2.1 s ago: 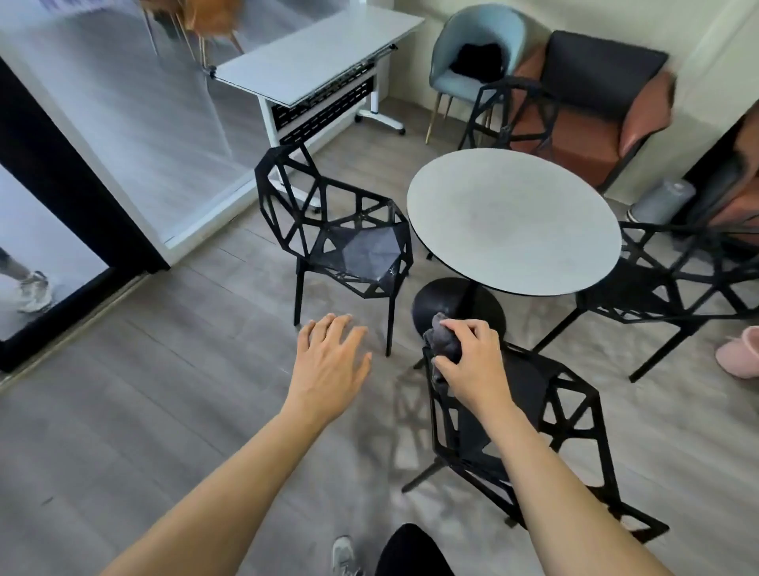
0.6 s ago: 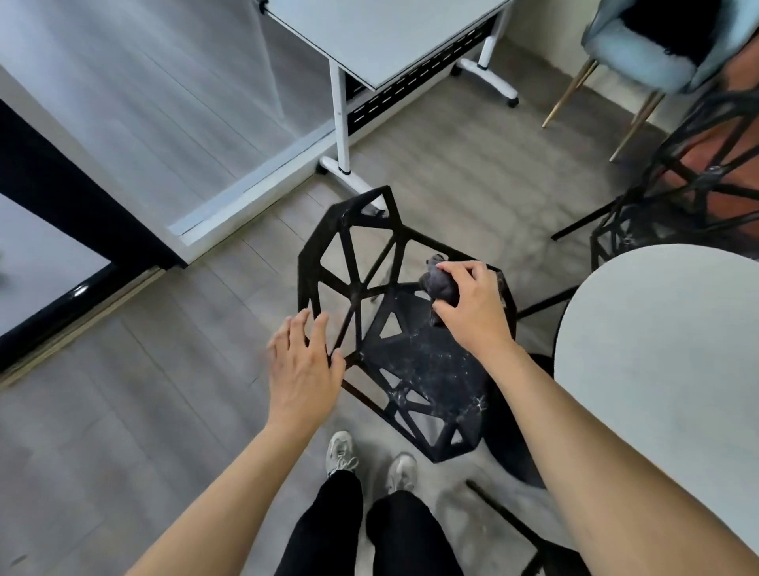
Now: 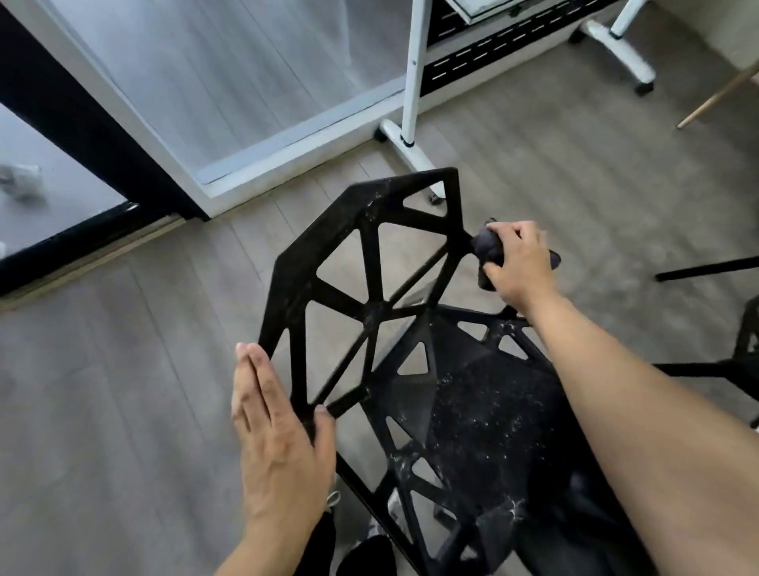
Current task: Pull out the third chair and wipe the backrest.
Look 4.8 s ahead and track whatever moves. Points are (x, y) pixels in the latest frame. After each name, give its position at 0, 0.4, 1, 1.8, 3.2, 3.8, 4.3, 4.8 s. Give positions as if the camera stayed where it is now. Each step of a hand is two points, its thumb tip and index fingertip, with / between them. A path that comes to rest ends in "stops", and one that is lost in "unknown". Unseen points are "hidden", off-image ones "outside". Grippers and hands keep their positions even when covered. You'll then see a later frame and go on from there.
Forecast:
black geometric lattice chair: (415, 371) (414, 359) (453, 323) (471, 305) (509, 270) stops
dark grey cleaning cloth: (491, 252) (487, 259) (564, 256) (600, 325) (628, 110) (722, 195) (670, 131) (705, 156)
left hand: (321, 409)/(252, 349) (327, 373)/(254, 322) (390, 242)/(364, 164) (485, 155)/(505, 74) (565, 93)/(577, 101) (569, 92)/(575, 104) stops
right hand: (489, 269)/(492, 235) (482, 264)/(488, 243) (562, 260)/(574, 249) (596, 329)/(619, 328) (600, 126)/(628, 90) (713, 184)/(758, 160) (654, 144)/(689, 106) (696, 149)/(735, 130)

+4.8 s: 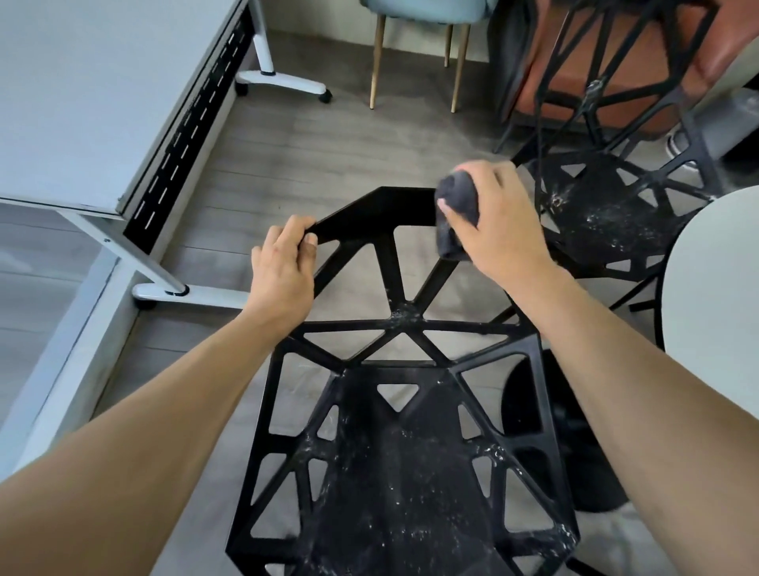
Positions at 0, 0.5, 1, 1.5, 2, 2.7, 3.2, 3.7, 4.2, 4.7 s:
black geometric lattice chair: (397, 375) (416, 381) (403, 391) (389, 389) (385, 391) (393, 405) (391, 401) stops
dark grey cleaning cloth: (457, 211) (496, 226) (548, 266) (317, 231) (428, 198) (345, 233) (340, 218) (302, 281) (332, 266) (400, 304)
left hand: (305, 234)/(316, 231) (309, 237)/(317, 235) (278, 264)/(284, 254) (267, 260)/(282, 262) (284, 278)/(292, 283) (292, 357)/(297, 340) (290, 349)/(293, 340) (290, 344)/(288, 335) stops
right hand: (446, 211)/(457, 179) (485, 239)/(494, 195) (535, 257)/(554, 234) (311, 262)/(294, 223) (412, 194)/(433, 167) (324, 245)/(328, 210) (342, 249)/(324, 210) (298, 302)/(276, 284) (330, 294)/(312, 270) (393, 326)/(384, 305)

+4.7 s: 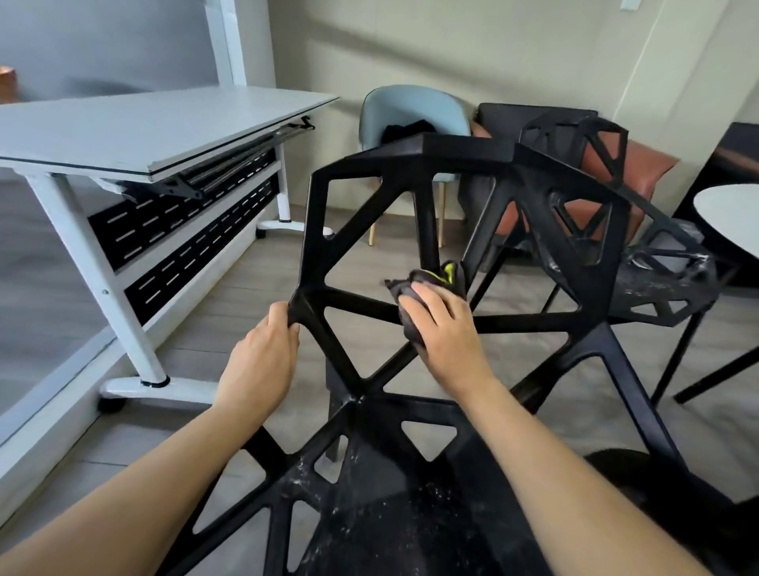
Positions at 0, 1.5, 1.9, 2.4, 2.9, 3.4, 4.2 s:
black geometric lattice chair: (429, 411) (426, 415) (402, 416) (421, 420) (428, 425) (421, 423) (412, 434)
dark grey cleaning cloth: (427, 297) (453, 302) (423, 342) (321, 323) (353, 376) (440, 291) (290, 314)
left hand: (296, 322)/(293, 319) (292, 323)/(288, 331) (290, 321)/(292, 325) (264, 351)/(279, 344) (262, 352)/(274, 357) (264, 352)/(279, 349) (255, 352)/(270, 370)
right hand: (420, 333)/(410, 294) (435, 325)/(440, 285) (410, 371)/(416, 334) (311, 348)/(308, 306) (349, 402)/(346, 366) (425, 318)/(434, 279) (286, 321)/(284, 288)

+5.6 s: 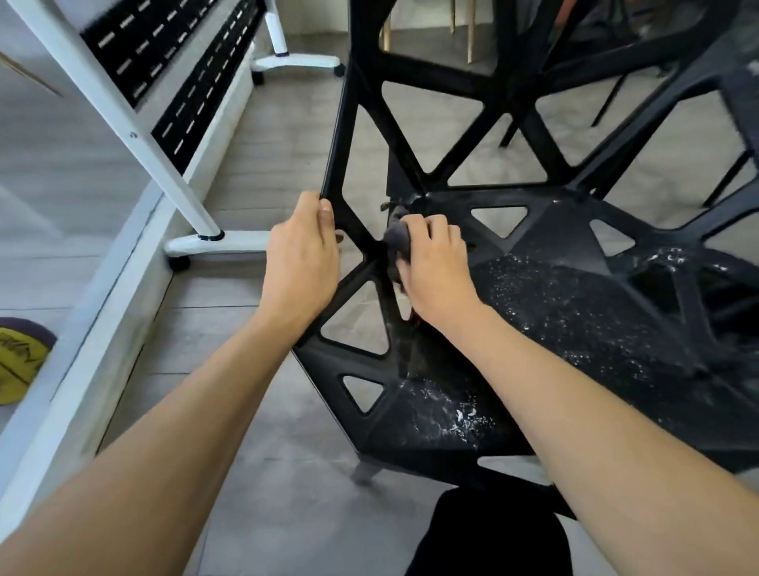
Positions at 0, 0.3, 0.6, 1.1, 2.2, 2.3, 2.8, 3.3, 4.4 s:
dark grey cleaning cloth: (401, 241) (441, 205) (399, 209) (386, 223) (559, 62) outside (541, 83) (533, 77) (556, 184)
left hand: (327, 195)/(327, 223) (325, 199)/(322, 224) (323, 196)/(320, 221) (329, 190)/(322, 214) (458, 217)/(441, 189) stops
right hand: (400, 261)/(410, 226) (434, 211)/(450, 186) (395, 217)/(391, 205) (383, 241)/(386, 211) (548, 93)/(574, 27) (562, 17)/outside (544, 125)/(533, 87) (536, 68)/(559, 34) (552, 189)/(568, 174)

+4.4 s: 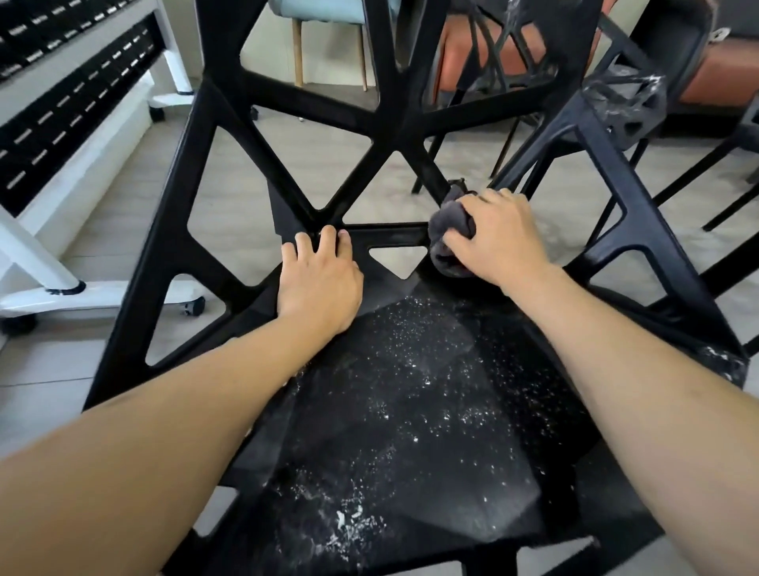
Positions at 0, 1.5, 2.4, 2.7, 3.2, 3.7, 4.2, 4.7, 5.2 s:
black geometric lattice chair: (398, 239) (376, 230) (366, 223) (371, 221) (363, 280) (373, 291) (366, 295) (373, 292) (375, 289)
dark grey cleaning cloth: (452, 232) (327, 274) (328, 222) (335, 232) (302, 308) (212, 432) (402, 397) (430, 420) (250, 395)
left hand: (350, 264)/(334, 230) (153, 315)/(155, 224) (178, 303)/(203, 274) (211, 311)/(214, 326) (188, 302)/(217, 297) (174, 303)/(202, 298) (189, 344)/(204, 337) (179, 339)/(200, 334) (180, 331)/(198, 331)
right hand: (448, 236)/(463, 222) (318, 275)/(334, 249) (334, 236)/(337, 217) (329, 236)/(333, 221) (296, 299)/(287, 285) (186, 450)/(220, 410) (398, 391)/(421, 370) (426, 417)/(447, 411) (240, 412)/(262, 364)

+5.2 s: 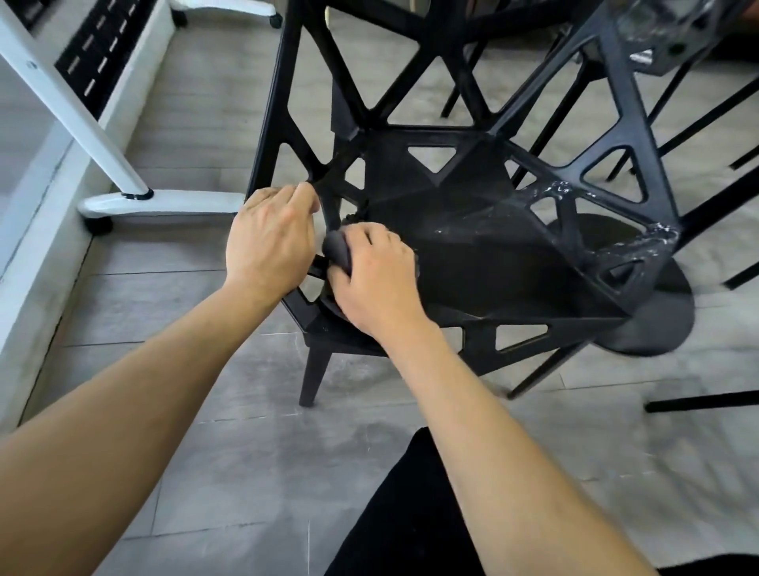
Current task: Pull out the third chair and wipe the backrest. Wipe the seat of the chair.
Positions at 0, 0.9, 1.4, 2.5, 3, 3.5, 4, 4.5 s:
black geometric lattice chair: (433, 182) (436, 184) (445, 174) (448, 166) (452, 178) (429, 182) stops
dark grey cleaning cloth: (340, 255) (335, 282) (401, 218) (371, 144) (385, 160) (361, 243) (384, 288) (561, 290)
left hand: (295, 205)/(303, 208) (278, 205)/(294, 198) (336, 223)/(345, 206) (393, 217)/(380, 187) (387, 219)/(379, 215) (272, 198)/(290, 158) (325, 208)/(332, 184) (494, 236)/(488, 212)
right hand: (336, 264)/(346, 236) (332, 288)/(342, 260) (402, 219)/(406, 196) (366, 145)/(371, 131) (381, 163)/(383, 145) (353, 244)/(356, 226) (381, 298)/(389, 271) (562, 294)/(568, 259)

